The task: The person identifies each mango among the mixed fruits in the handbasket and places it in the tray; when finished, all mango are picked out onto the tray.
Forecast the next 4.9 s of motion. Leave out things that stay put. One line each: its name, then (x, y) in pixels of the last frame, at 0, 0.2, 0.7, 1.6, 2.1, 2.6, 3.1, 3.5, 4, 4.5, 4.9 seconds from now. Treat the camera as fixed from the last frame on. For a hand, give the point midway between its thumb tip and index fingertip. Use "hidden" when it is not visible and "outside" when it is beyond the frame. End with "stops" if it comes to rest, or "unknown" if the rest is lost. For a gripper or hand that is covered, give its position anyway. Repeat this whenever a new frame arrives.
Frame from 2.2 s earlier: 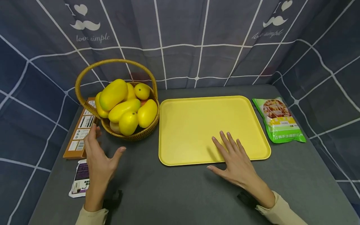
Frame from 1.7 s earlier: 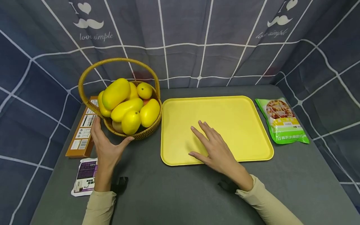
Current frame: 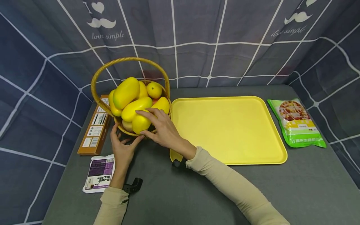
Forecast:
yellow mango: (141, 122) (142, 120) (154, 113) (188, 112) (186, 114) stops
yellow mango: (161, 106) (161, 106) (161, 106) (161, 106) (161, 106) (161, 106) (161, 106) (161, 106) (161, 106) (157, 114) (158, 112)
right hand: (135, 123) (136, 121) (153, 111) (187, 104) (183, 104) (182, 109) (181, 110) (180, 110) (161, 110) (154, 113) (155, 113)

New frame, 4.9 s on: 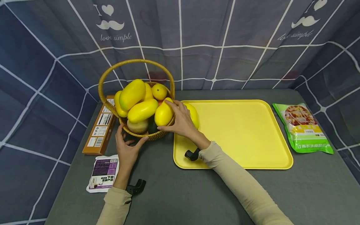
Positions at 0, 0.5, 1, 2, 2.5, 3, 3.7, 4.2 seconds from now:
yellow mango: (164, 113) (166, 114) (174, 113) (210, 112) stops
right hand: (159, 114) (161, 115) (170, 116) (207, 114) (208, 116) (208, 117) (205, 117) (175, 115)

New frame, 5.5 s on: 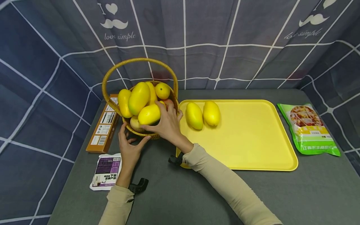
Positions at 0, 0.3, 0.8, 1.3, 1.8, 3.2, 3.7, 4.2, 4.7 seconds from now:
yellow mango: (151, 114) (154, 114) (161, 117) (184, 134) (192, 146) (190, 146) (185, 146) stops
right hand: (146, 113) (149, 114) (157, 120) (181, 138) (189, 150) (191, 152) (178, 141) (151, 121) (136, 109)

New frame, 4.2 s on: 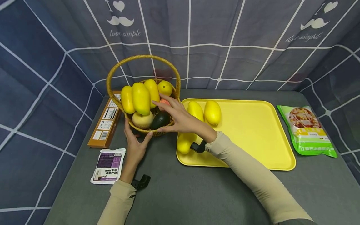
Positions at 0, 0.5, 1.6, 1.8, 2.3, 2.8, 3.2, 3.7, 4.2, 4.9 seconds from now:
yellow mango with green tip: (141, 99) (141, 99) (144, 98) (148, 97) (159, 103) (174, 114) (194, 129) (209, 140) (208, 143) (207, 143)
right hand: (154, 117) (138, 105) (137, 101) (142, 102) (152, 106) (168, 119) (189, 134) (204, 143) (202, 146) (202, 146)

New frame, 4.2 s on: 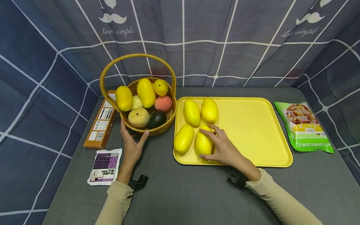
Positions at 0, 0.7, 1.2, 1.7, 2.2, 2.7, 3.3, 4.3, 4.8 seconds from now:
yellow mango: (160, 88) (160, 88) (160, 88) (160, 88) (160, 88) (158, 88) (159, 88) (165, 94) (174, 96)
right hand: (199, 144) (199, 144) (193, 134) (169, 108) (153, 93) (149, 87) (152, 91) (162, 97) (174, 101)

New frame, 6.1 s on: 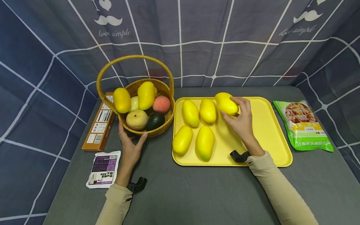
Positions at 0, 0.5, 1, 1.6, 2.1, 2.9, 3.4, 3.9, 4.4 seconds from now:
yellow mango: (227, 104) (229, 108) (227, 110) stops
right hand: (226, 105) (229, 110) (227, 112) (228, 112) (228, 110) (171, 102) (146, 97) (139, 100) (141, 99)

